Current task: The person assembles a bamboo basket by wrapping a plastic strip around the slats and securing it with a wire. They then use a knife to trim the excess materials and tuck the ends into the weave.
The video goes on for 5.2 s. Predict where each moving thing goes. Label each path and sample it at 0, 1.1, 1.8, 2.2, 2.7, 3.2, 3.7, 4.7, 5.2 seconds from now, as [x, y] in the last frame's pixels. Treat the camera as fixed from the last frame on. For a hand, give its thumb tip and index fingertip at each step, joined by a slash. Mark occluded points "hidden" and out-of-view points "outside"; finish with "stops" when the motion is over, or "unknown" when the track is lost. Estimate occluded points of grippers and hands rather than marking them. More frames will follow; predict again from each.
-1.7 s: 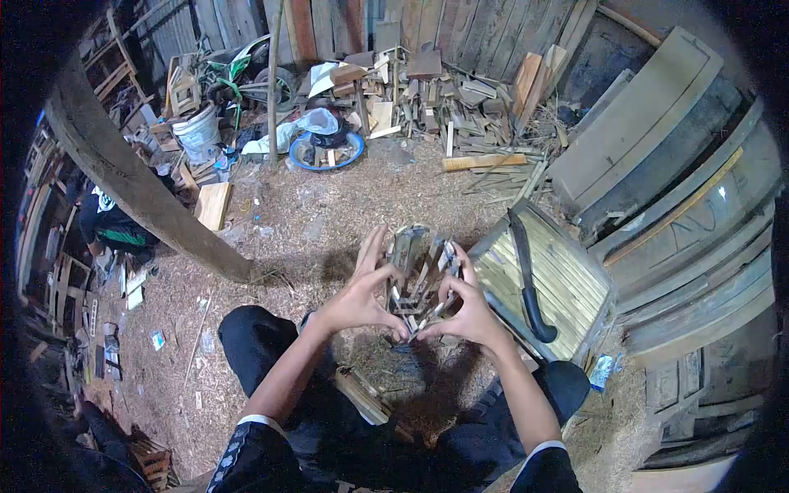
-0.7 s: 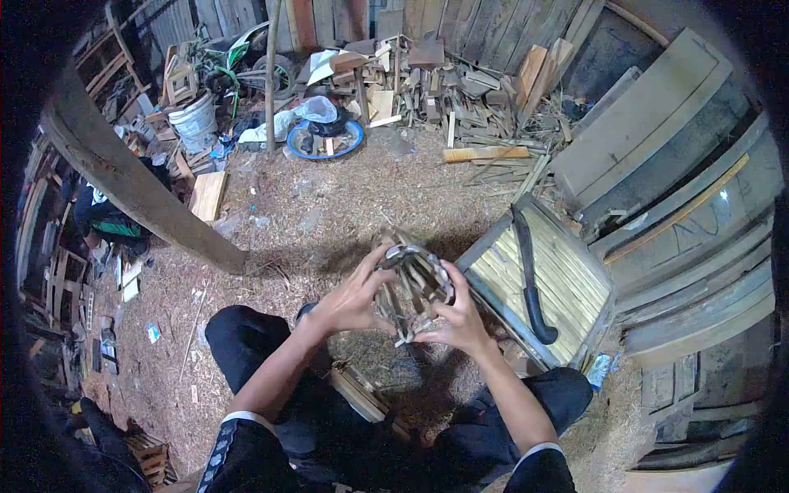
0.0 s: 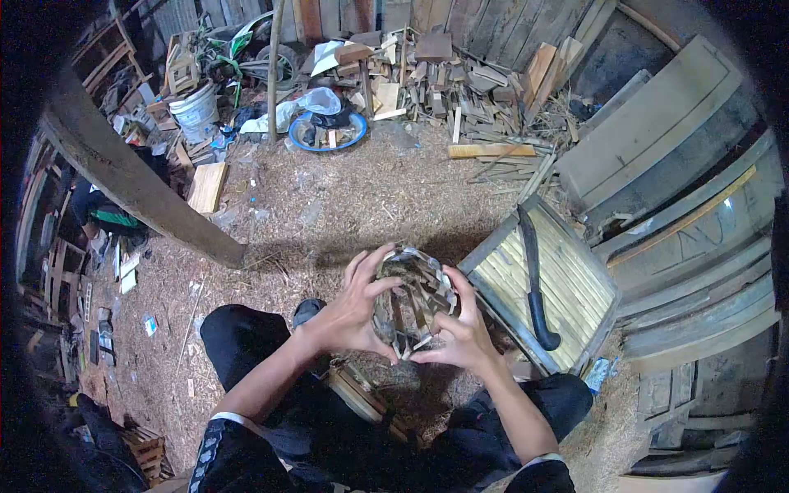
bamboo slat basket: [413, 301] [429, 281] [441, 263] [435, 261] [435, 258] [436, 258] [439, 265] [441, 258] [442, 255]
left hand: [398, 359]/[404, 278] [415, 331]/[421, 277] [417, 328]/[428, 295] [412, 324]/[424, 294] [409, 319]/[419, 291] [407, 317]/[419, 290] [414, 306]/[408, 253] [412, 312]/[416, 266] [417, 318]/[423, 274]
right hand: [416, 356]/[438, 332] [434, 330]/[464, 312] [434, 313]/[465, 295] [421, 318]/[434, 298] [420, 315]/[429, 295] [420, 313]/[428, 298] [419, 326]/[424, 306] [417, 312]/[426, 299] [423, 313]/[436, 285]

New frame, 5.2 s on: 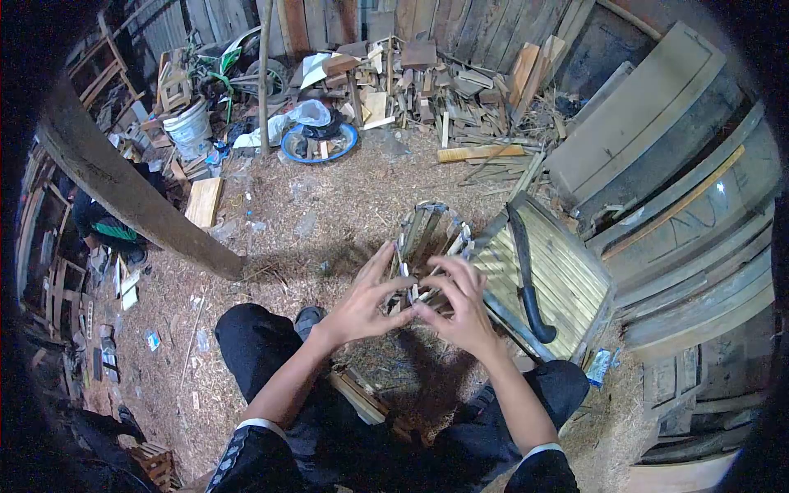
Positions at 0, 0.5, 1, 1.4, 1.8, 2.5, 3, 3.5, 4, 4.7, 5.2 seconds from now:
bamboo slat basket: [432, 253] [429, 256] [421, 257] [403, 277] [425, 279] [424, 302] [431, 308] [433, 312] [433, 324] [445, 347] [455, 352]
left hand: [411, 315]/[414, 272] [402, 320]/[404, 286] [377, 292]/[378, 264] [353, 265]/[349, 239] [389, 263]/[360, 231] [391, 307]/[379, 245] [404, 323]/[397, 256] [410, 326]/[405, 262] [403, 311]/[385, 250] [415, 341]/[392, 258] [419, 332]/[403, 300]
right hand: [416, 309]/[427, 282] [428, 299]/[471, 216] [422, 291]/[460, 222] [423, 302]/[456, 268] [437, 307]/[480, 233] [413, 364]/[473, 282] [413, 371]/[476, 287] [419, 373]/[483, 288] [453, 302]/[462, 266] [416, 329]/[407, 291] [436, 307]/[441, 300]

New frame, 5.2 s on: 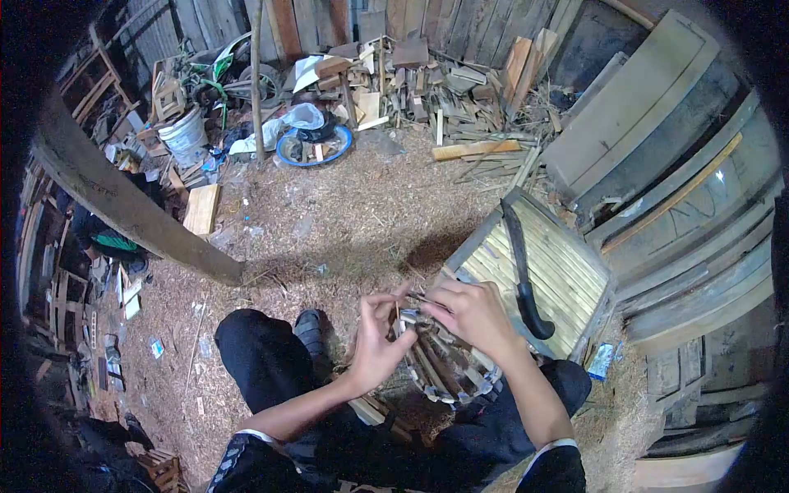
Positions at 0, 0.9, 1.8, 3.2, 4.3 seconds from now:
bamboo slat basket: [449, 352] [441, 353] [450, 356] [453, 340] [406, 339]
left hand: [413, 333]/[396, 302] [406, 323]/[390, 305] [425, 323]/[413, 305] [417, 311]/[412, 284] [374, 294]/[376, 264]
right hand: [429, 308]/[433, 300] [425, 319]/[422, 308] [437, 320]/[435, 310] [443, 292]/[439, 290] [431, 304]/[425, 283]

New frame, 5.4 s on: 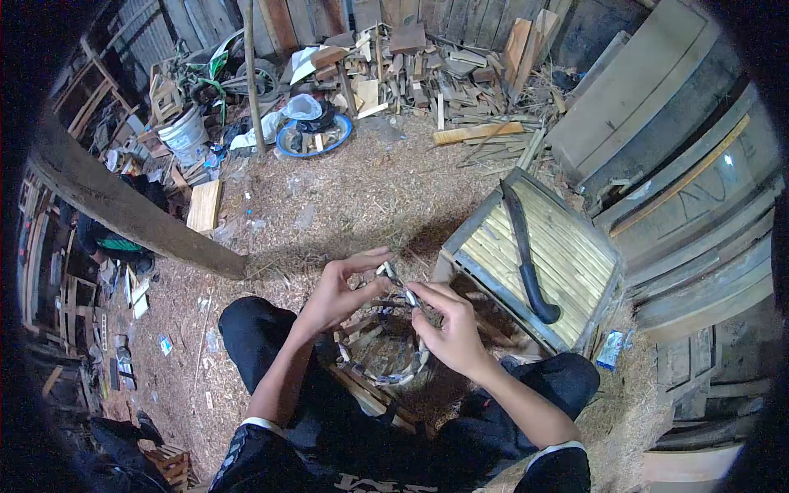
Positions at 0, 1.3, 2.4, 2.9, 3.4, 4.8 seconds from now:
bamboo slat basket: [383, 335] [380, 333] [371, 345] [369, 344] [374, 339] [375, 343]
left hand: [385, 284]/[390, 259] [375, 270]/[375, 244] [366, 287]/[360, 273] [367, 287]/[370, 268] [372, 284]/[381, 267] [362, 290]/[365, 272]
right hand: [415, 314]/[411, 284] [417, 311]/[410, 286] [404, 324]/[400, 300] [410, 323]/[402, 301] [414, 316]/[408, 293] [405, 324]/[402, 303]

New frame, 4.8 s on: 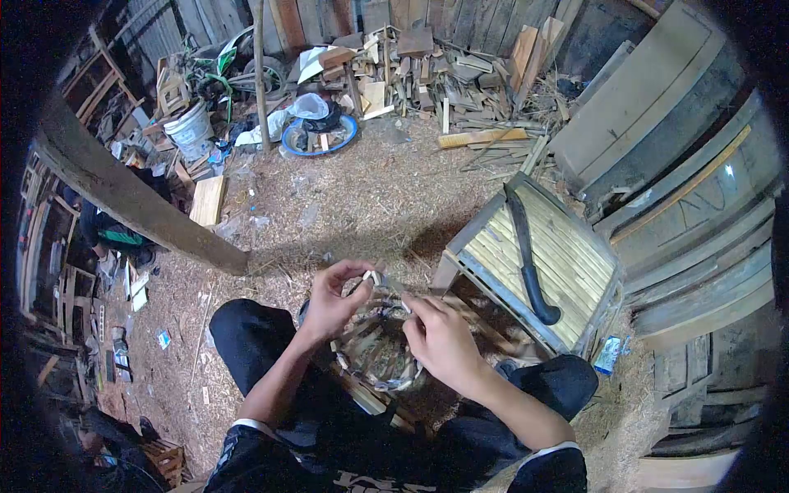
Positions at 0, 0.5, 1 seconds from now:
left hand: [368, 286]/[372, 268] [347, 286]/[348, 266] [372, 294]/[370, 261]
right hand: [411, 320]/[408, 300] [416, 307]/[412, 286] [422, 313]/[423, 292]

